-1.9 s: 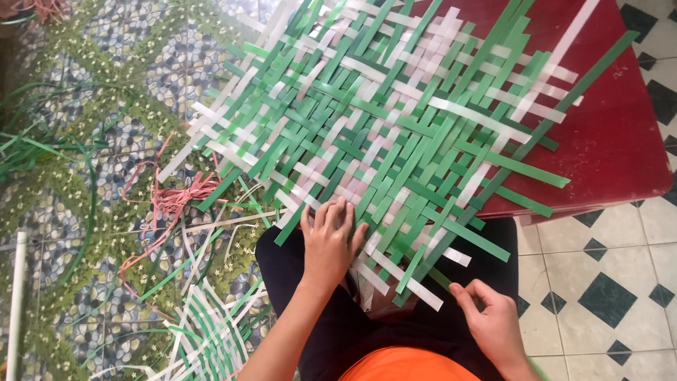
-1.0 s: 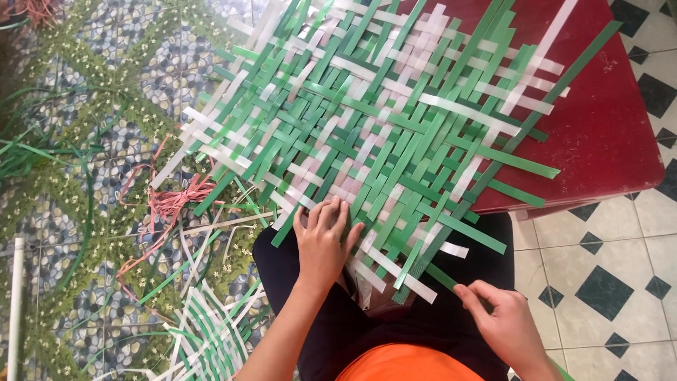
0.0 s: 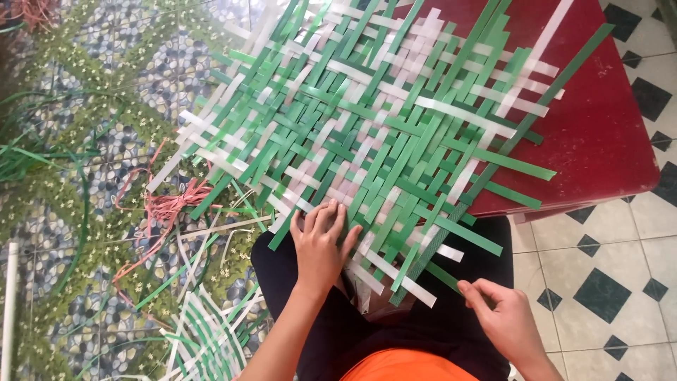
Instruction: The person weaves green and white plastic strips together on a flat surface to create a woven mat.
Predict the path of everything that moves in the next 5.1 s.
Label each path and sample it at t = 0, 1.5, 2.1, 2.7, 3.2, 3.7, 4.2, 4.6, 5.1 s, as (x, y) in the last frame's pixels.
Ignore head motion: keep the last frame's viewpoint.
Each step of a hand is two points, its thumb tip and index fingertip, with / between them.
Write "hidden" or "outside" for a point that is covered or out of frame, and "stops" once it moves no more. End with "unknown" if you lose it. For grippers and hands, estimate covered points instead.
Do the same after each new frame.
long green plastic strip: (451, 282) (442, 272) (429, 279) (428, 275) (457, 271) (447, 268) (455, 261) (440, 263) (459, 272)
left hand: (359, 227)/(343, 203) (358, 225)/(341, 209) (360, 226)/(343, 206) (360, 228)/(341, 204) (345, 223)/(309, 190) (352, 226)/(297, 189) stops
right hand: (462, 288)/(466, 311) (451, 278)/(451, 288) (435, 282)/(438, 304) (432, 270)/(432, 279) (468, 281)/(469, 296) (454, 274)/(456, 293) (463, 264)/(482, 294) (442, 261)/(451, 283) (468, 276)/(483, 305)

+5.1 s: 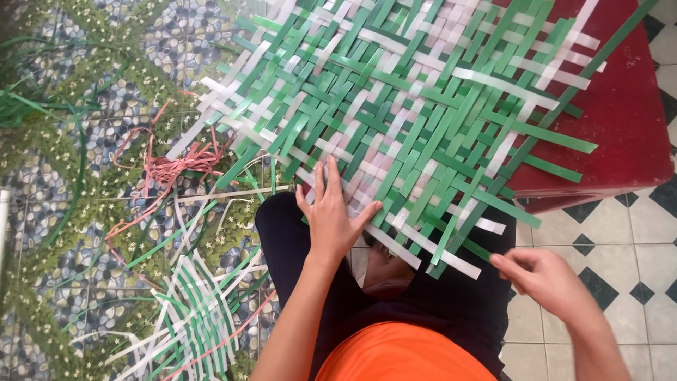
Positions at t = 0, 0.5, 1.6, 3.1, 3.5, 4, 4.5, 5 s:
long green plastic strip: (484, 254) (486, 254) (518, 251) (528, 222) (522, 220) (503, 248) (490, 219) (493, 222)
left hand: (383, 204)/(331, 161) (385, 204)/(330, 161) (386, 203)/(331, 160) (373, 197)/(350, 165) (375, 199)/(358, 166) (373, 183)/(360, 171) (388, 190)/(385, 182) (383, 197)/(398, 180)
right hand: (494, 258)/(507, 288) (494, 258)/(503, 286) (617, 299)/(619, 322) (543, 227)/(544, 227) (502, 218)/(504, 216) (490, 247)/(486, 233) (490, 227)/(484, 220) (492, 242)/(484, 227)

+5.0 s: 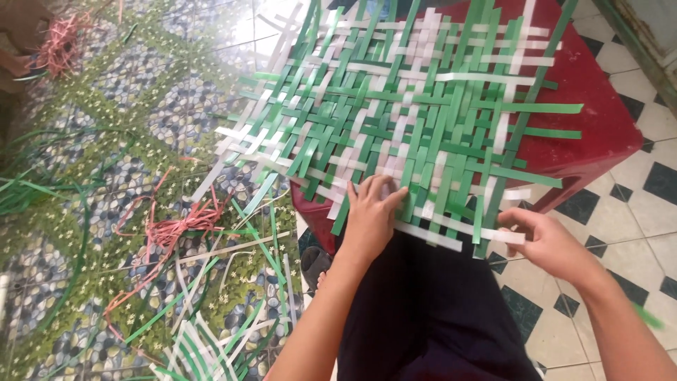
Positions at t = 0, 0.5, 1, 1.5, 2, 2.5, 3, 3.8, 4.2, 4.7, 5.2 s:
long green plastic strip: (501, 220) (494, 230) (500, 225) (497, 222) (502, 222) (491, 219) (491, 215) (487, 226) (500, 222) (499, 227) (497, 220)
left hand: (393, 209)/(405, 191) (392, 199)/(388, 195) (389, 198)/(386, 193) (391, 197)/(387, 193) stops
right hand: (504, 239)/(494, 228) (499, 242)/(494, 250) (510, 228)/(504, 235) (506, 223)/(503, 232) (508, 231)/(515, 227) (495, 224)/(497, 231) (492, 228)/(489, 231) (495, 229)/(495, 234) (511, 228)/(513, 236) (514, 233)/(505, 247) (506, 220)/(508, 241)

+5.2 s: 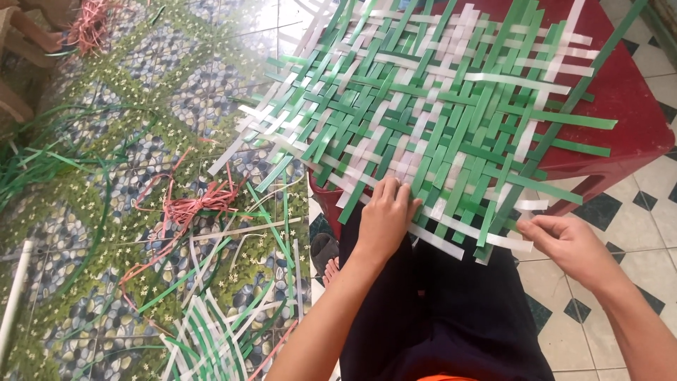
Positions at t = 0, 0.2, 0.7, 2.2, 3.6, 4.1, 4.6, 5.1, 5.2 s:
long green plastic strip: (512, 224) (513, 224) (527, 231) (516, 228) (527, 242) (519, 231) (532, 233) (522, 232) (522, 232)
left hand: (414, 201)/(405, 190) (416, 202)/(406, 192) (417, 202)/(409, 197) (418, 207)/(410, 197) (418, 210)/(393, 195) (419, 210)/(396, 195) (409, 200)/(382, 189) (400, 202)/(386, 194) (400, 203)/(387, 196)
right hand: (521, 225)/(521, 247) (523, 225)/(524, 245) (543, 237)/(540, 249) (527, 233)/(525, 248) (543, 245)/(536, 265) (526, 232)/(519, 239) (545, 234)/(540, 248) (532, 234)/(531, 246) (530, 234)/(529, 246)

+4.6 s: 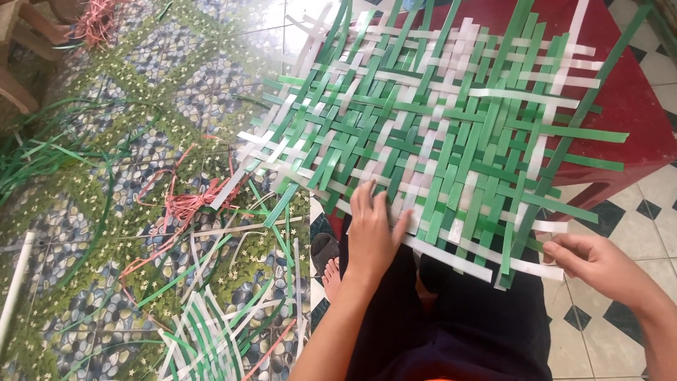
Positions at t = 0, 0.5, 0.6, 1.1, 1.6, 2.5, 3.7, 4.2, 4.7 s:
long green plastic strip: (535, 246) (525, 244) (524, 244) (513, 242) (522, 241) (513, 243) (509, 243) (509, 244) (506, 238)
left hand: (411, 211)/(383, 199) (401, 212)/(387, 204) (401, 213)/(388, 205) (399, 211)/(382, 194) (401, 209)/(374, 196) (400, 210)/(374, 195) (403, 213)/(363, 177) (401, 213)/(370, 168) (398, 212)/(378, 170)
right hand: (548, 247)/(542, 261) (535, 247)/(533, 258) (533, 247)/(532, 258) (519, 242)/(516, 254) (532, 242)/(529, 256) (520, 244)/(517, 255) (518, 246)/(511, 253) (518, 246)/(509, 253) (513, 238)/(512, 253)

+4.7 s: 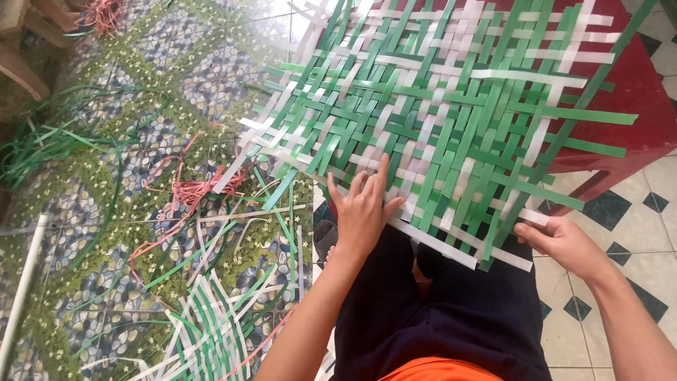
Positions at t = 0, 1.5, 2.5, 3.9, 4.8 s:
long green plastic strip: (512, 229) (529, 235) (520, 233) (532, 235) (521, 246)
left hand: (403, 200)/(383, 156) (367, 181)/(358, 181) (365, 179)/(355, 181) (374, 183)/(356, 180) (376, 186)/(362, 175)
right hand: (519, 229)/(518, 244) (544, 241)/(540, 255) (530, 234)/(547, 260) (547, 243)/(546, 253) (535, 257)/(533, 261)

